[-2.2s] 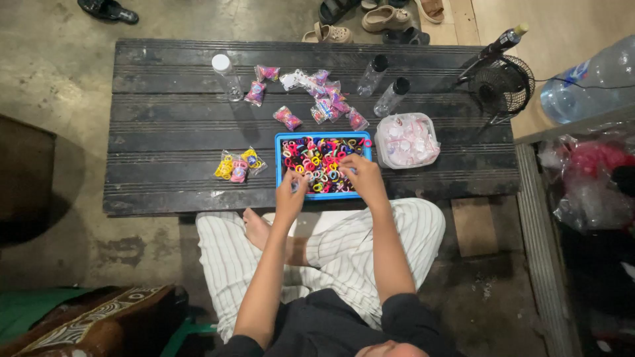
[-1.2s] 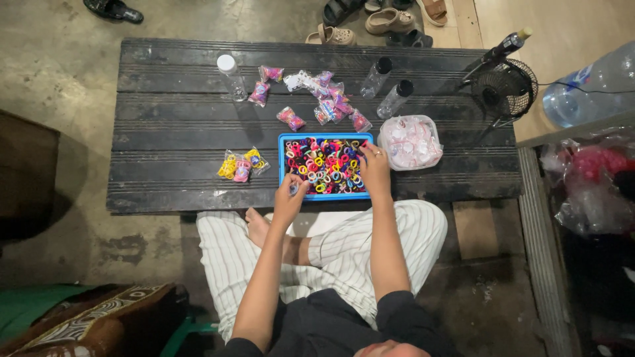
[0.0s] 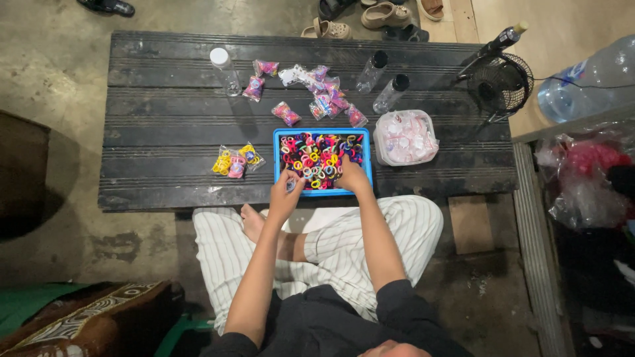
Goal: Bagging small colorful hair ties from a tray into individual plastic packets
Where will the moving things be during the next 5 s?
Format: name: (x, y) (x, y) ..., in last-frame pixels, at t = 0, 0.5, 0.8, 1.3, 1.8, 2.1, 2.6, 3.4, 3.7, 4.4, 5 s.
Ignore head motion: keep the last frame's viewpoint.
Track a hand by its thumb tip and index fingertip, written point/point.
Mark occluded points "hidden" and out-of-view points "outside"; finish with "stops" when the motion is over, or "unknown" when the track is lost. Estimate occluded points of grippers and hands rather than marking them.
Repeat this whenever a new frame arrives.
small clear plastic packet: (291, 184) (292, 184) (292, 184) (292, 183) (292, 184) (296, 184) (298, 183) (308, 176) (289, 182) (304, 170) (305, 175)
right hand: (334, 185)/(343, 159) (339, 170)/(343, 145) (342, 169)/(343, 146) (344, 169)/(340, 152) (330, 164)/(328, 159) (330, 162)/(324, 155) (298, 183)/(301, 182) (311, 186)/(299, 193) (323, 161)/(313, 155) (328, 174)/(327, 157) (349, 163)/(344, 157)

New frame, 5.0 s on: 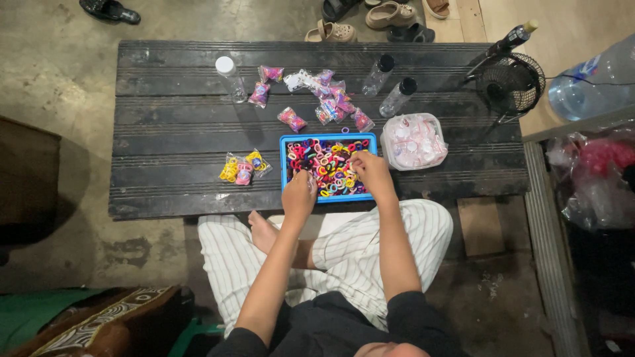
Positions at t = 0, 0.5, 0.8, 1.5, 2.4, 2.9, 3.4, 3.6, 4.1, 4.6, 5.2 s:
small clear plastic packet: (311, 182) (311, 183) (307, 186) (305, 190) (306, 186) (303, 186) (303, 198) (318, 199) (321, 190) (288, 187) (284, 188)
light purple hair tie: (345, 130) (345, 130) (345, 130) (345, 130) (343, 131) (348, 154) hidden hidden hidden hidden hidden
left hand: (311, 180)/(308, 182) (312, 181)/(308, 182) (309, 184)/(305, 185) (307, 186)/(303, 188) (307, 184)/(303, 186) (310, 185)/(303, 185) (320, 197)/(310, 198) (325, 209)/(320, 198) (325, 195)/(323, 189) (296, 181)/(291, 186) (291, 182)/(285, 186)
right hand: (354, 169)/(350, 162) (358, 146)/(363, 132) (357, 148)/(356, 136) (360, 139)/(356, 135) (346, 132)/(347, 134) (351, 159)/(346, 159) (345, 188)/(346, 184) (347, 183)/(342, 176) (350, 188)/(348, 185) (322, 167)/(324, 161) (300, 186)/(295, 167)

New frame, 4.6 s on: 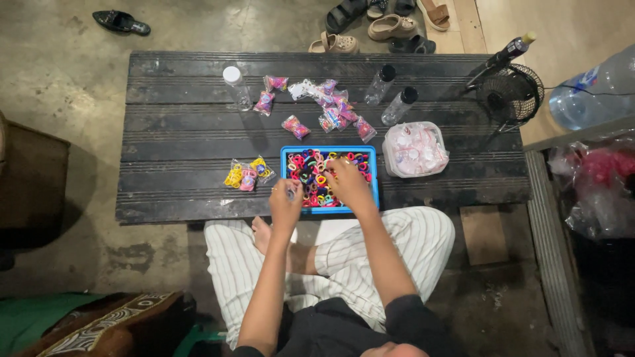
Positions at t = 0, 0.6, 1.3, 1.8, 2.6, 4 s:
right hand: (324, 172)/(327, 166) (303, 191)/(298, 172) (323, 189)/(325, 175) (323, 188)/(316, 186) (312, 183)/(316, 182) (294, 170)/(290, 168)

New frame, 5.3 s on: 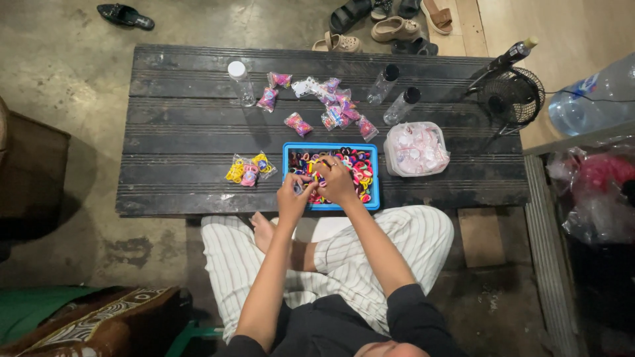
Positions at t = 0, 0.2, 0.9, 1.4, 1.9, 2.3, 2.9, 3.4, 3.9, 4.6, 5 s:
small clear plastic packet: (299, 186) (297, 186) (292, 189) (299, 191) (310, 189) (313, 188) (285, 191) (290, 190) (289, 192) (297, 181) (300, 178)
left hand: (317, 182)/(301, 184) (309, 180)/(298, 183) (301, 182)/(292, 185) (314, 185)/(303, 187) (319, 188)/(311, 188) (317, 194)/(313, 193) (293, 181)/(290, 189) (295, 181)/(293, 190) (295, 183)/(292, 190) (300, 179)/(298, 174) (302, 180)/(296, 173)
right hand: (313, 182)/(313, 169) (318, 181)/(312, 169) (312, 190)/(308, 166) (318, 186)/(319, 181) (307, 193)/(313, 191) (302, 207)/(312, 207) (330, 193)/(325, 190) (329, 186)/(314, 175) (325, 198)/(322, 180) stops

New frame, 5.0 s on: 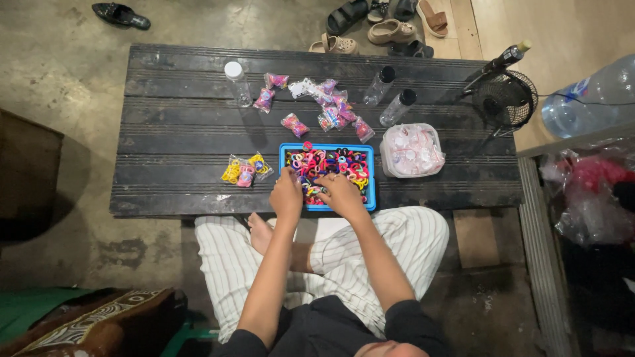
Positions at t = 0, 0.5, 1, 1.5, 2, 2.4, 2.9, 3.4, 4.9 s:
small clear plastic packet: (297, 179) (299, 180) (303, 184) (306, 186) (310, 187) (312, 188) (311, 192) (312, 188) (298, 194)
left hand: (298, 182)/(292, 174) (300, 178)/(293, 174) (317, 184)/(307, 171) (319, 187)/(309, 185) (315, 194)/(311, 185) (314, 197)/(311, 188) (320, 200)/(315, 182) (318, 195)/(315, 185) (311, 193)/(305, 183)
right hand: (319, 196)/(316, 184) (325, 187)/(325, 180) (320, 179)/(318, 174) (313, 186)/(315, 184) (312, 189)/(314, 192) (304, 203)/(315, 201) (313, 196)/(316, 193) (322, 190)/(323, 186) (309, 198)/(311, 196)

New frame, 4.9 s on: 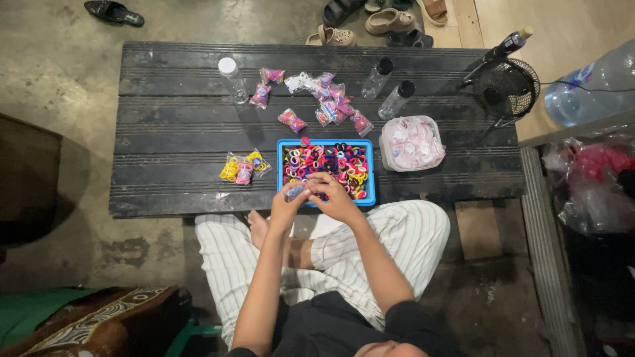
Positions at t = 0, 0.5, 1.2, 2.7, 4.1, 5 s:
small clear plastic packet: (296, 191) (289, 198) (293, 198) (273, 192) (275, 198) (279, 197)
left hand: (310, 189)/(303, 180) (308, 199)/(300, 191) (306, 199)/(294, 186) (271, 189)/(267, 178) (262, 188)/(272, 179) (266, 188)/(275, 179)
right hand: (307, 196)/(309, 193) (302, 208)/(299, 202) (307, 200)/(308, 198) (311, 199)/(306, 171) (341, 177)/(337, 156) (337, 167)/(339, 156)

